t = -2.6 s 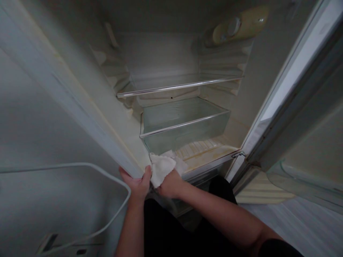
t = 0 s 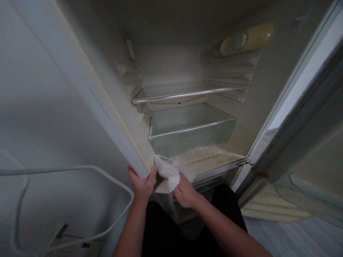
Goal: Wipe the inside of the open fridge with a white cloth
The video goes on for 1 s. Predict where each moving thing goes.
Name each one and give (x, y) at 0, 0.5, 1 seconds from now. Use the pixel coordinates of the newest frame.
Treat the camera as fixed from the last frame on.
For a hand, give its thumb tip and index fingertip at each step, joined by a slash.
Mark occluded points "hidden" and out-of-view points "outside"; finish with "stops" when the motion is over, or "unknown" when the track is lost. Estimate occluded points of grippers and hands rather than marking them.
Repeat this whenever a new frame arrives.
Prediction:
white cleaning cloth: (168, 176) (119, 102) (166, 176)
left hand: (154, 167)/(138, 162) (147, 174)/(141, 168) unknown
right hand: (169, 184)/(161, 175) (102, 116)/(108, 120) (159, 179)/(157, 176)

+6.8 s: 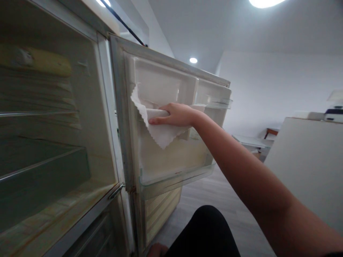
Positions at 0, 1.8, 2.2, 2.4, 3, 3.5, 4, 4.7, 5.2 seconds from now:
white cleaning cloth: (158, 123) (160, 124) (158, 126) (146, 126) (172, 125) (148, 123) (169, 127) (142, 128) (168, 124)
right hand: (149, 122)/(158, 120) (148, 123)/(160, 121) (143, 125)/(153, 120) (135, 126)/(142, 119) (162, 127)/(169, 123) (136, 128)/(146, 118) (161, 127)/(167, 124) (130, 127)/(139, 122) (166, 132)/(171, 122)

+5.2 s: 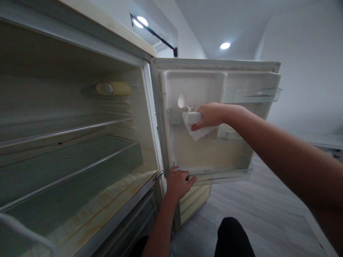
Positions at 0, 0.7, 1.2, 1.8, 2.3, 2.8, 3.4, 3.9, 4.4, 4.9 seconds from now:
white cleaning cloth: (195, 123) (174, 113) (190, 115) (176, 113) (200, 117) (255, 52) (187, 94) (190, 100) (180, 109) (191, 98)
right hand: (193, 130)/(198, 121) (174, 120)/(173, 114) (202, 115)/(198, 112) (180, 116)/(178, 114) (205, 121)/(204, 117) (234, 50)/(205, 65) (175, 104)/(176, 96) (183, 101)/(185, 90) (181, 114)/(179, 113) (184, 104)/(185, 95)

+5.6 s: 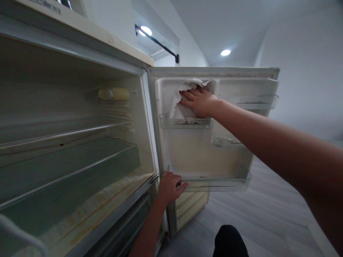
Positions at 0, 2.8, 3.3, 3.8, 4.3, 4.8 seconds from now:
white cleaning cloth: (188, 104) hidden (250, 88) (214, 115) (248, 114) (216, 109)
left hand: (188, 184)/(179, 188) (212, 193)/(202, 193) stops

